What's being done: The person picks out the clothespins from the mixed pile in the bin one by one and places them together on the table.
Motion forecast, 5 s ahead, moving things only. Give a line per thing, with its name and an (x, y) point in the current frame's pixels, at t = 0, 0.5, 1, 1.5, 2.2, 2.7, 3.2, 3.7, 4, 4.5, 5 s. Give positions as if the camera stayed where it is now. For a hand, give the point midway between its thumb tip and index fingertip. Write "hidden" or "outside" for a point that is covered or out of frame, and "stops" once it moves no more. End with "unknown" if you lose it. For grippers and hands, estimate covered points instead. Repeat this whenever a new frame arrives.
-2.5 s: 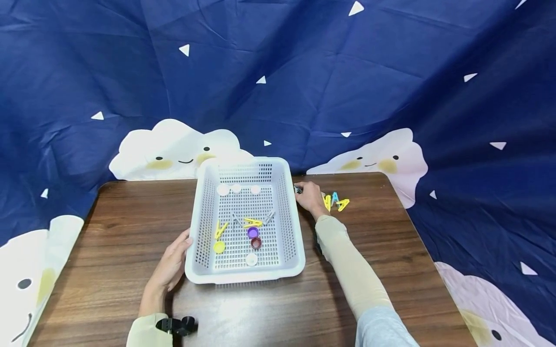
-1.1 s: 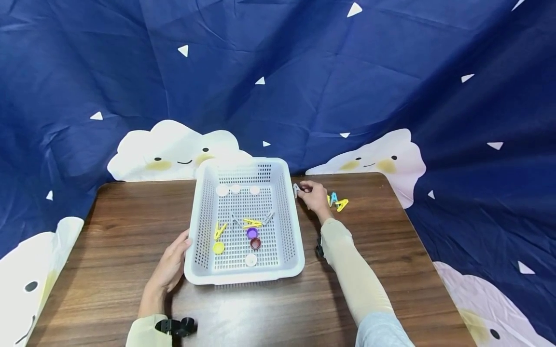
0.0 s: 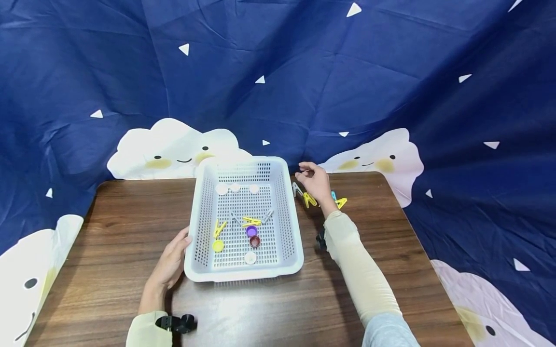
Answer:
right hand: (304, 169) (299, 163) (293, 158) (287, 155) (273, 158) (267, 162) (258, 170) (245, 183) (235, 192) (229, 200) (225, 212)

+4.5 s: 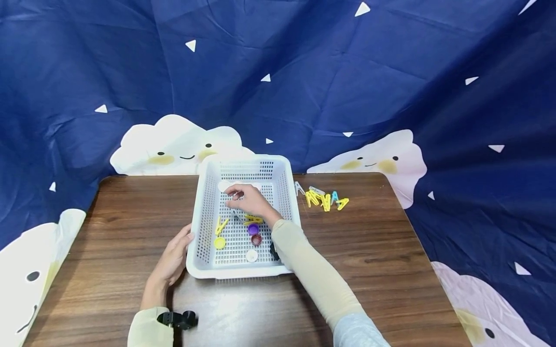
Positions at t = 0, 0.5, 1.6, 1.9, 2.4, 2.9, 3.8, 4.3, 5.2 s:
yellow clothespin: (221, 227) (221, 227) (221, 227) (221, 227) (219, 223) (219, 219) (229, 199) (239, 188) (253, 180)
right hand: (232, 198) (227, 210) (225, 224) (225, 225) (225, 224) (224, 219) (234, 198) (246, 187) (260, 179)

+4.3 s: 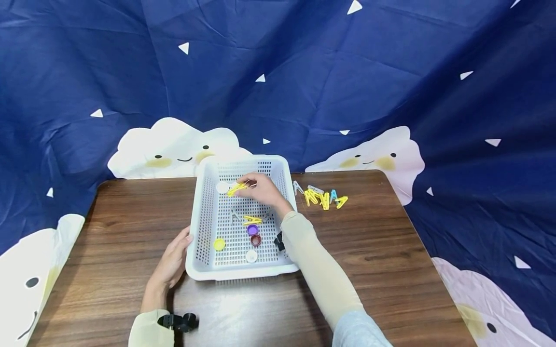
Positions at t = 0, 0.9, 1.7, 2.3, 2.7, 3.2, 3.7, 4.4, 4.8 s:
yellow clothespin: (236, 189) (250, 181) (263, 171) (269, 167) (274, 164) (285, 163) (292, 168) (302, 173) (305, 176)
right hand: (244, 188) (258, 180) (270, 170) (277, 166) (282, 164) (293, 163) (300, 168) (310, 173) (314, 176)

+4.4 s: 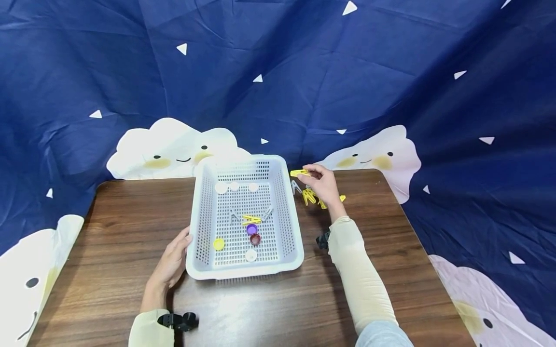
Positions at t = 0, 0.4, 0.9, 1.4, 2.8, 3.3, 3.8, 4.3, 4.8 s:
yellow clothespin: (300, 173) (303, 175) (307, 179) (307, 182) (308, 189) stops
right hand: (308, 172) (311, 176) (314, 179) (315, 182) (316, 187) (318, 185) (317, 180) (311, 172) (305, 167)

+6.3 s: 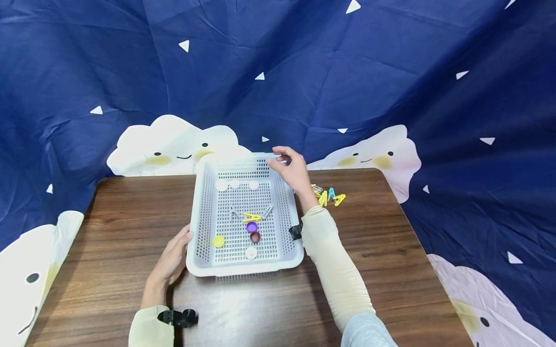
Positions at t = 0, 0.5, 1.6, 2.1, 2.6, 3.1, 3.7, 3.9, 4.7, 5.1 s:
gray clothespin: (235, 214) (235, 214) (235, 214) (235, 214) (235, 214) (235, 214) (234, 213) (234, 212) (234, 201) (238, 194)
right hand: (277, 154) (268, 163) (248, 182) (242, 188) (237, 197) (236, 205) (236, 209) (235, 208) (238, 196) (243, 189)

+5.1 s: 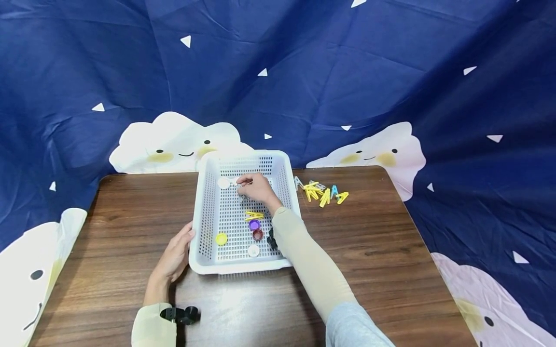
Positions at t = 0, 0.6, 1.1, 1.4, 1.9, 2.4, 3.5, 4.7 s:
gray clothespin: (241, 192) (243, 187) (249, 182) (253, 178) (262, 173) (271, 167) (288, 165) (306, 179)
right hand: (245, 187) (247, 183) (252, 177) (258, 172) (265, 167) (276, 162) (293, 159) (313, 172)

